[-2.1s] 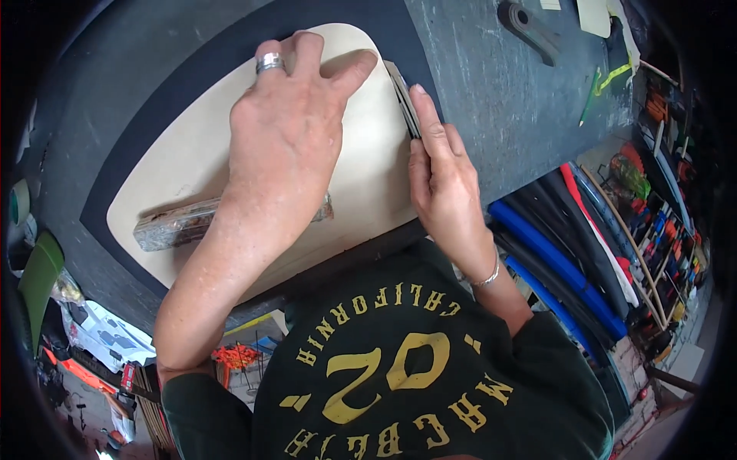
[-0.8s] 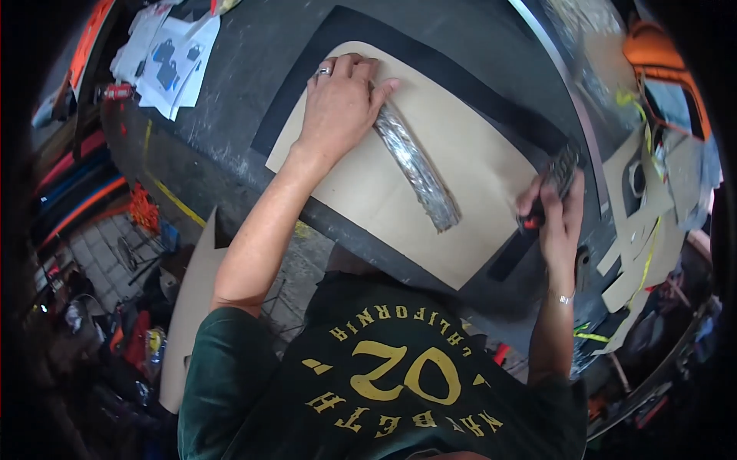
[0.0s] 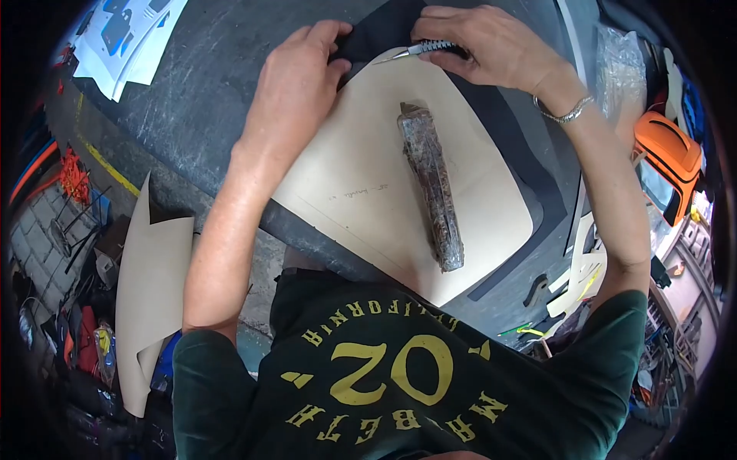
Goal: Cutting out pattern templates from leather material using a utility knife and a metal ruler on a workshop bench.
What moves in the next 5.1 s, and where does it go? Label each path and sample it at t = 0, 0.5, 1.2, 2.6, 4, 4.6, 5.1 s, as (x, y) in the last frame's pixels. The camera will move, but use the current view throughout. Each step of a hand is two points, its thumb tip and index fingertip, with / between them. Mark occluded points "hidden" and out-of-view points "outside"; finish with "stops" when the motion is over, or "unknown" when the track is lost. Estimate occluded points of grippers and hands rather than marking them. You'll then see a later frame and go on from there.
utility knife: (424, 48) (414, 41) (401, 37) (431, 42) (460, 63) (463, 76) (468, 84)
black leather offcut strip: (380, 32) (377, 34) (363, 45) stops
left hand: (345, 63)/(346, 31) (349, 70)/(345, 30) (449, 127)/(417, 78) (442, 128)/(416, 76) (440, 114)/(420, 74) (445, 123)/(437, 77) (452, 126)/(440, 83)
right hand: (446, 58)/(437, 42) (437, 48)/(436, 34) (429, 45)/(440, 31) (449, 59)/(458, 51) (466, 86)/(476, 80) (465, 96)/(475, 86) (472, 109)/(483, 105)

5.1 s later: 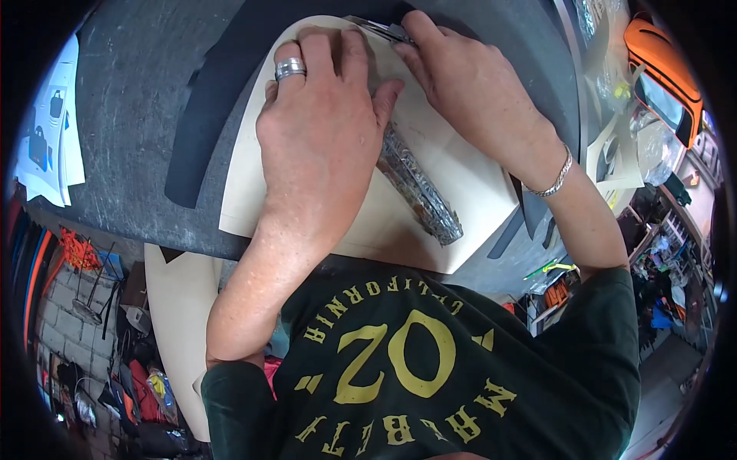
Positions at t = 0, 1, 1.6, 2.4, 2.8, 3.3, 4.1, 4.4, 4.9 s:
utility knife: (387, 31) (409, 46) (429, 57) (535, 151) (575, 188) (572, 223) stops
black leather offcut strip: (256, 29) (256, 29) (226, 58) (393, 9) (439, 65) (526, 58) (541, 246) (532, 234) (476, 240)
left hand: (391, 86)/(357, 39) (388, 87)/(367, 50) (375, 64)/(364, 11) outside outside (612, 4)/outside (550, 269)/(546, 241) (529, 273)/(528, 254) (517, 256)/(513, 233)
right hand: (415, 53)/(428, 44) (424, 62)/(444, 54) (433, 62)/(448, 52) (507, 130)/(518, 111) (550, 173)/(572, 162) (545, 176)/(554, 144) (584, 275)/(586, 271) (588, 253)/(582, 250) (636, 119)/(636, 108)

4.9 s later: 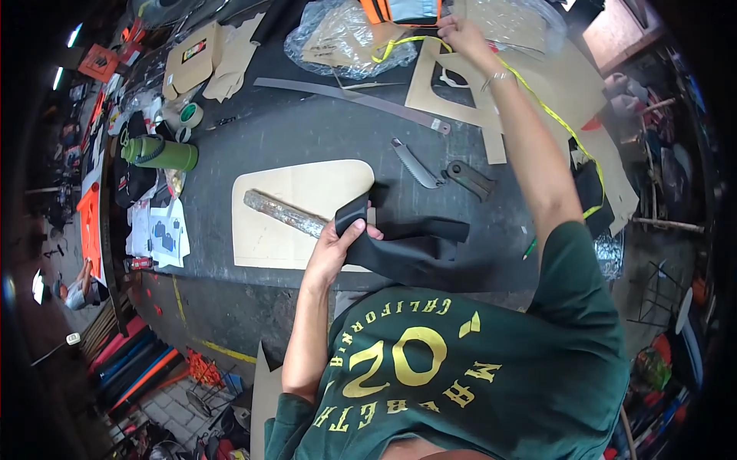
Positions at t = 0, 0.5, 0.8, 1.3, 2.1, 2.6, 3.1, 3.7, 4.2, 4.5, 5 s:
black leather offcut strip: (397, 244) (371, 230) (374, 235) (382, 244) (288, 247) (274, 230) (241, 204) (255, 203) (258, 197) stops
rounded beige cardboard template: (299, 207) (299, 207) (299, 207) (299, 207) (299, 207) (299, 207) (299, 207) (299, 207) (336, 228) (345, 228) (339, 219)
plastic-wrapped metal bar weight: (286, 214) (286, 214) (286, 214) (286, 214) (286, 214) (286, 216) (286, 219) (426, 237) (428, 243) stops
frame-shaped cardboard offcut: (451, 94) (453, 102) (450, 103) (455, 112) (370, 207) (290, 268) (218, 252) (236, 249) (238, 247) (242, 247) (248, 241)
left hand: (366, 220)/(372, 210) (355, 232)/(362, 226) (358, 227)/(365, 223) (364, 238)/(376, 244) (247, 225)/(280, 230) (237, 252)/(249, 244) (269, 218)/(256, 197) (289, 223)/(272, 196) (297, 223)/(278, 193) stops
right hand: (446, 33)/(441, 28) (441, 51)/(430, 34) (436, 47)/(431, 38) (478, 30)/(469, 24) (407, 24)/(412, 0) (242, 174)/(242, 162) (315, 226)/(318, 201) (446, 236)/(478, 227) (416, 232)/(454, 223) (426, 229)/(455, 223) (416, 221)/(423, 214)

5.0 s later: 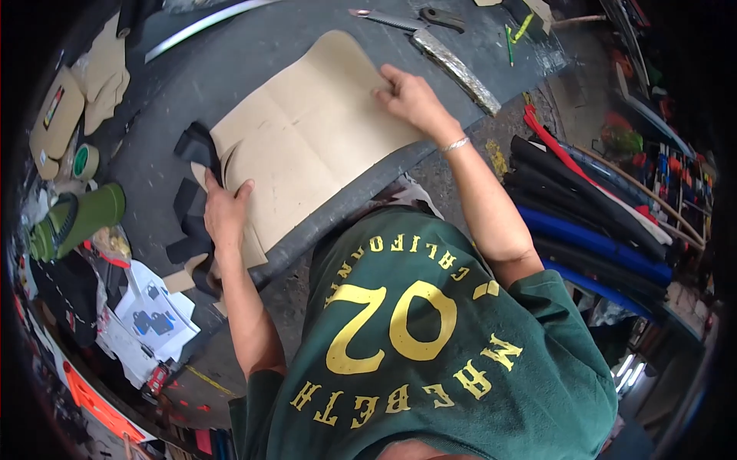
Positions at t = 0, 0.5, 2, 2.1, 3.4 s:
black leather offcut strip: (192, 198) (212, 165) (400, 16) (383, 4) (554, 53)
rounded beige cardboard template: (311, 132) (435, 136) (398, 32) (370, 27) (576, 127)
frame-shaped cardboard offcut: (219, 253) (200, 205) (304, 9) outside (488, 42)
yellow measuring tape: (524, 25) (524, 25) (524, 25) (524, 25) (577, 277)
left hand: (254, 183)/(210, 172) (212, 153)/(213, 169) (358, 53)/(357, 46) (335, 36)/(339, 32) (514, 74)/(512, 70)
right hand: (387, 91)/(389, 82) (449, 145)/(450, 130) (411, 28)/(399, 21) outside (614, 365)/(614, 362)

